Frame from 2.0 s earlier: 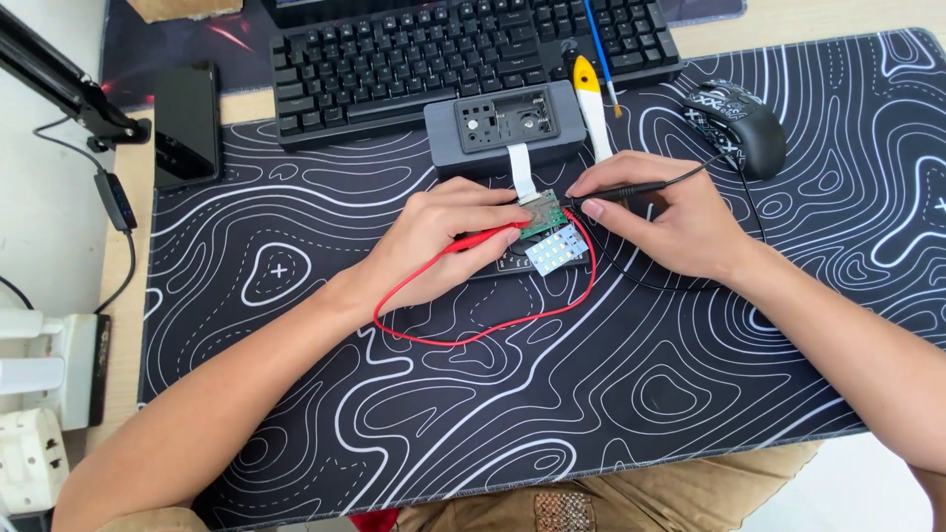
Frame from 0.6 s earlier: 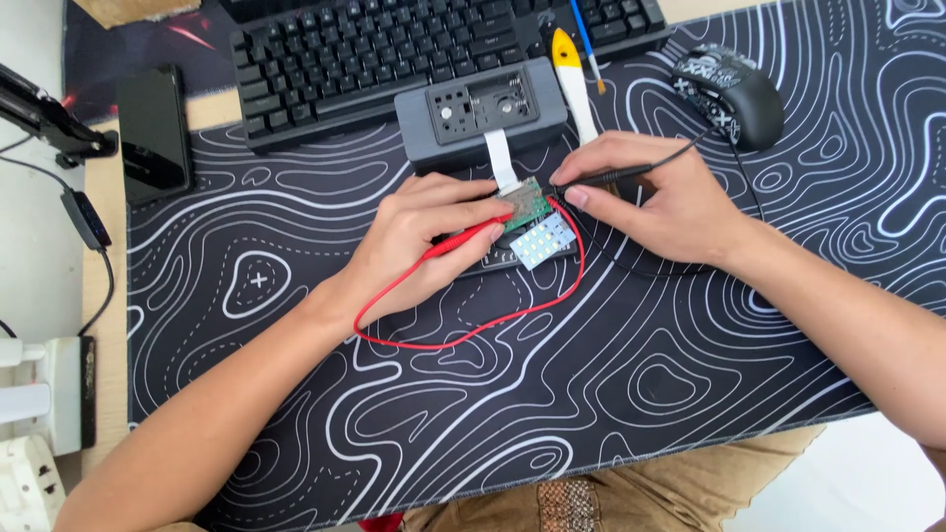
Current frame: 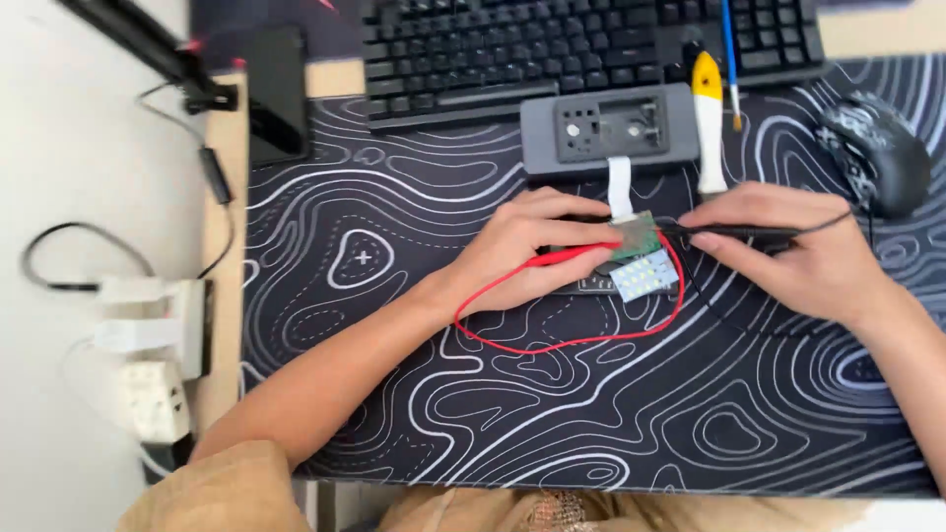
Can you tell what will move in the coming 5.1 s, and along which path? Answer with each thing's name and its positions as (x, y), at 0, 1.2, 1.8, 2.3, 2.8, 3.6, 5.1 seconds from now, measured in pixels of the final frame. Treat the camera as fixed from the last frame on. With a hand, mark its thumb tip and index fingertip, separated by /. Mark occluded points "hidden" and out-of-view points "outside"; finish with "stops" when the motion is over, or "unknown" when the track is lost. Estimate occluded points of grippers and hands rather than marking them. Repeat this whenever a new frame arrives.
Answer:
red test probe with wire: (562, 254) (523, 261) (524, 261) (528, 269) (534, 269) (534, 271) (527, 274)
black test probe with wire: (742, 232) (706, 242) (702, 240) (701, 241) (692, 238) (695, 238) (694, 246)
left hand: (602, 254)/(620, 239) (559, 261)/(582, 249) (562, 262)/(581, 250) (567, 266)/(586, 249) (568, 265)/(592, 250) (564, 262)/(581, 251) (563, 266)/(582, 248)
right hand: (698, 243)/(683, 222) (658, 238)/(661, 229) (656, 241)/(656, 229) (653, 243)/(650, 230) (652, 244)/(642, 232) (656, 235)/(644, 224) (651, 252)/(644, 227)

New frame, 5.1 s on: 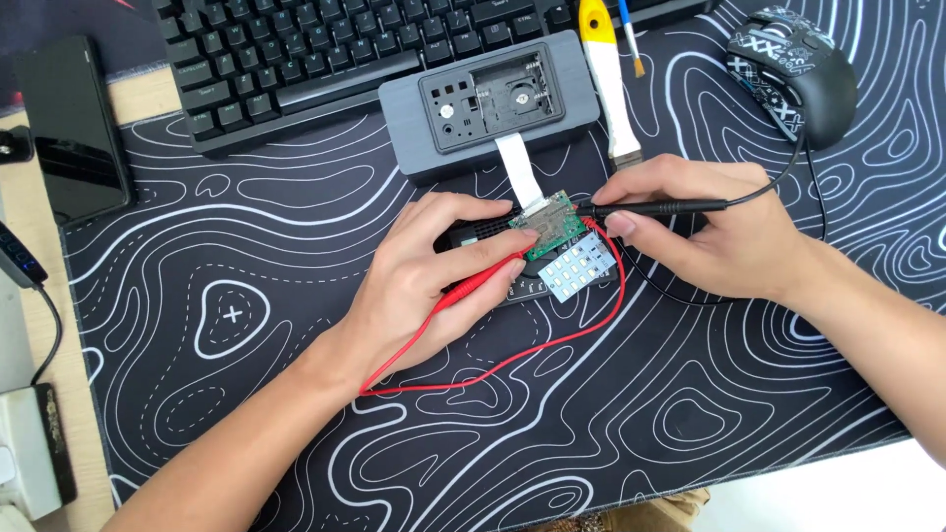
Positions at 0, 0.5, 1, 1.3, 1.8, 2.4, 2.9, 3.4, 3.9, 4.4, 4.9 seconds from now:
black test probe with wire: (668, 207) (669, 201) (663, 213) (667, 202) (657, 195) (658, 196) (657, 194) (637, 186) (601, 200) (611, 194) (596, 198)
right hand: (617, 222)/(603, 193) (620, 221)/(606, 190) (613, 229)/(596, 198) (618, 217)/(603, 193) (607, 206)/(595, 188) (608, 205)/(591, 192) (600, 200)/(587, 186) (613, 241)/(589, 202) (574, 296)/(555, 209) (592, 307)/(564, 208) (569, 292)/(549, 214)

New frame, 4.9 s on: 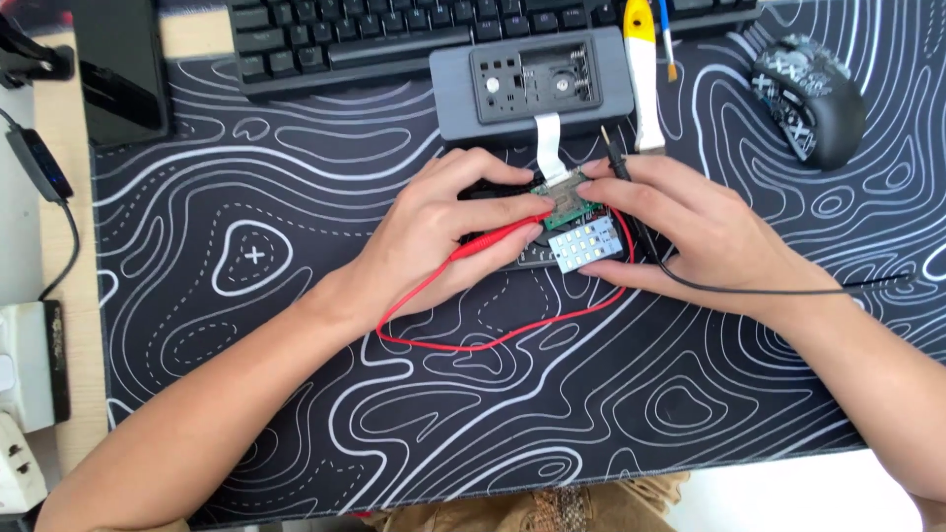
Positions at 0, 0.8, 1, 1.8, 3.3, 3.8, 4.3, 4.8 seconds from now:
black test probe with wire: (627, 183) (620, 187) (641, 172) (629, 178) (671, 210) (670, 213) (673, 210) (662, 208)
right hand: (587, 272)/(582, 191) (597, 293)/(579, 188) (611, 271)/(598, 171) (609, 215)/(585, 172) (619, 217)/(614, 199) (621, 220)/(614, 200) (620, 215)/(615, 196) (610, 213)/(606, 197)

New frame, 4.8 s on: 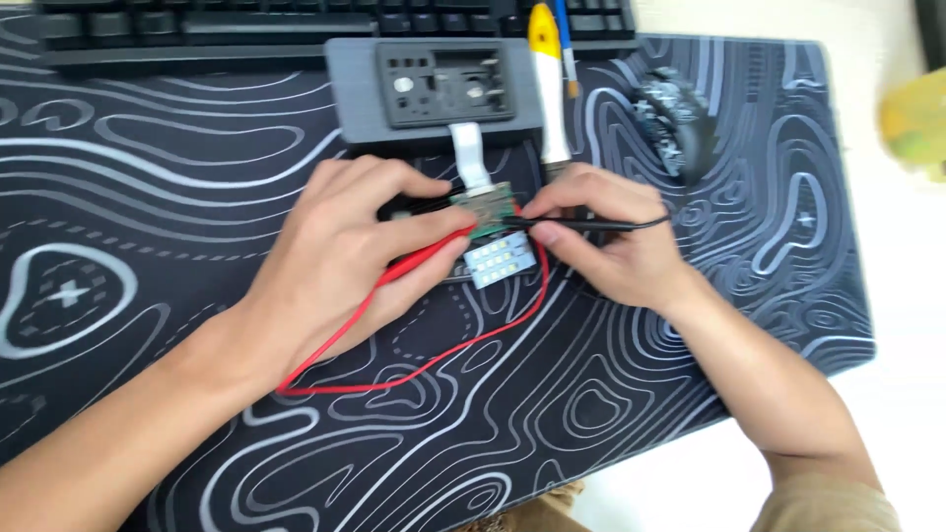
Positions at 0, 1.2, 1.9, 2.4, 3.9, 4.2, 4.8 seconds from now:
left hand: (464, 241)/(476, 222) (453, 242)/(453, 232) (451, 239)/(450, 233) (450, 238)/(449, 228) (458, 239)/(468, 221) stops

